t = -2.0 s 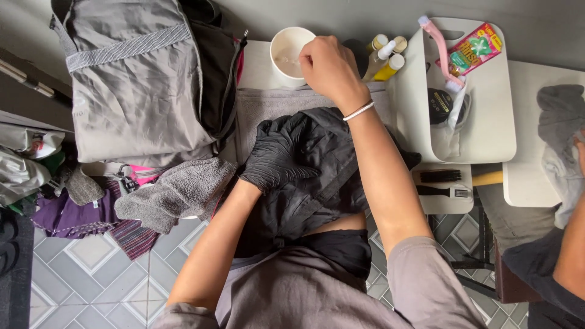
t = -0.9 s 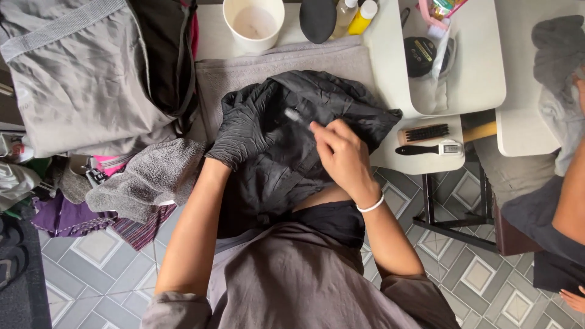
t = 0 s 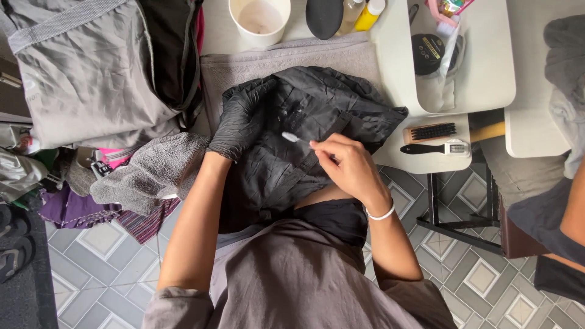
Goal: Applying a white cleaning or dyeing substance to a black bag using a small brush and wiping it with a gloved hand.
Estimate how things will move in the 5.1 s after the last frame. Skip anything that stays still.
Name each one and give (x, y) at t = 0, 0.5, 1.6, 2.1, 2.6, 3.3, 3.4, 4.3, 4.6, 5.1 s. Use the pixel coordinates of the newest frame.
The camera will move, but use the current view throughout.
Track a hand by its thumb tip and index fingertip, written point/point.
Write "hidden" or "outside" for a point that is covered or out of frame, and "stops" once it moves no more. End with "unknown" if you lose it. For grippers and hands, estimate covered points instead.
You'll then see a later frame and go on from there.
small white-headed toothbrush: (304, 142) (316, 142) (316, 167) (321, 162) (314, 164) (308, 111) (299, 115) (305, 109) (294, 129) (309, 121)
right hand: (320, 153)/(308, 150) (329, 154)/(323, 160) (330, 178)/(320, 174) (332, 176)/(324, 168) (329, 175)/(320, 170) (321, 123)/(313, 120) (309, 126)/(302, 124) (316, 121)/(308, 121) (309, 139)/(298, 134) (321, 131)/(311, 127)

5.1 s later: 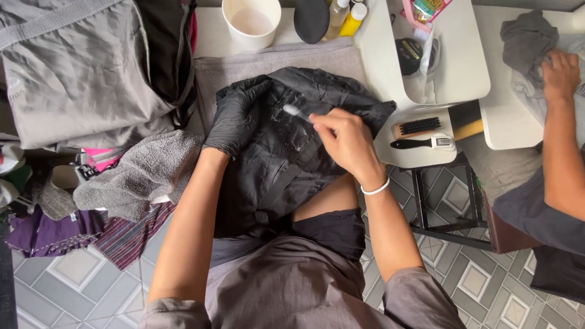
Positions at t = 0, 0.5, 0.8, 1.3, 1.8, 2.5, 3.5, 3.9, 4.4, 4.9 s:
black fabric bag: (288, 144) (290, 145) (292, 144) (295, 144) (293, 144) (293, 144) (293, 142) (295, 141) (293, 141) (299, 152)
small white-headed toothbrush: (304, 116) (328, 108) (317, 127) (330, 129) (341, 126) (336, 123) (310, 159) (309, 152) (301, 148) (308, 129)
left hand: (259, 102)/(277, 81) (257, 103)/(278, 83) (273, 101)/(274, 78) (271, 101)/(278, 87) (259, 109)/(275, 83) (259, 112)/(274, 83) (262, 105)/(277, 80) (265, 94)/(277, 81) (261, 103)/(277, 78) (230, 126)/(223, 92)
right hand: (317, 125)/(306, 122) (340, 118)/(332, 112) (332, 134)/(321, 132) (345, 135)/(333, 136) (355, 136)/(345, 129) (347, 135)/(340, 133) (325, 167)/(316, 165) (321, 159)/(326, 172) (313, 157)/(309, 160) (320, 139)/(316, 144)

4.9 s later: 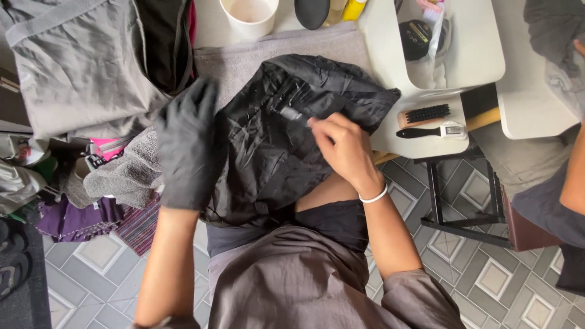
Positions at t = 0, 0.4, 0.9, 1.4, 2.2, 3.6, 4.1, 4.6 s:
small white-headed toothbrush: (304, 119) (291, 119) (327, 68) (331, 71) (331, 68) (332, 70) (349, 72) (350, 63)
grey terry cloth: (130, 170) (161, 150) (162, 152) (269, 108) (267, 107) (190, 152) (133, 164) (141, 166)
left hand: (225, 116)/(216, 82) (203, 173)/(165, 136) (183, 158)/(169, 145) (298, 106)/(280, 96) (303, 93)/(306, 82) (200, 149)/(224, 113) (189, 164)/(145, 129) (244, 150)/(221, 119)
right hand: (316, 129)/(312, 134) (304, 126)/(303, 134) (336, 86)/(332, 74) (340, 86)/(334, 76) (339, 84)/(333, 74) (342, 89)/(338, 76) (333, 93)/(343, 95) (337, 84)/(351, 87)

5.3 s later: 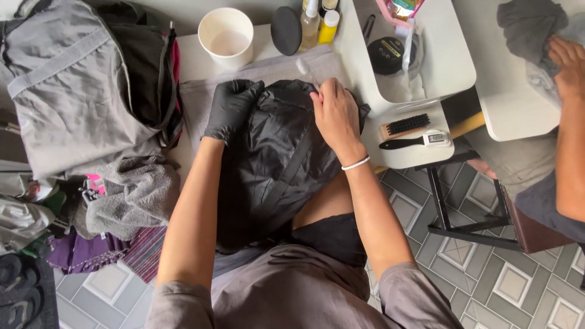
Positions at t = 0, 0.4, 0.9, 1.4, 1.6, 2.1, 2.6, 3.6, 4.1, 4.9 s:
black fabric bag: (282, 157) (256, 139) (233, 140) (248, 139) (258, 142) (275, 153) (280, 152) (281, 147) stops
small white-headed toothbrush: (312, 80) (296, 46) (230, 33) (224, 32) (269, 71) (284, 108) (291, 108) (290, 98) (303, 105) (317, 108)
left hand: (262, 87)/(262, 92) (260, 87)/(262, 87) (248, 89)/(236, 100) (252, 85)/(242, 100) (260, 89)/(264, 94) (255, 101)/(262, 104) (264, 97)/(265, 104) (260, 92)/(263, 98) stops
right hand: (311, 93)/(324, 100) (297, 63)/(305, 74) (258, 36)/(254, 45) (241, 31)/(241, 42) (286, 78)/(277, 73) (299, 124)/(289, 115) (307, 116)/(297, 115) (305, 111)/(295, 107) (319, 115)/(310, 115) (334, 118)/(325, 116)

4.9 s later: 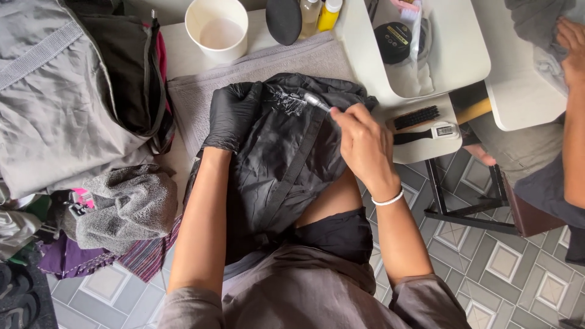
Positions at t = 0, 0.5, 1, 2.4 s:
small white-headed toothbrush: (324, 107) (317, 124) (329, 106) (287, 100)
right hand: (344, 119)/(333, 115) (334, 132)/(325, 131) (345, 119)/(336, 115) (303, 114)/(295, 110)

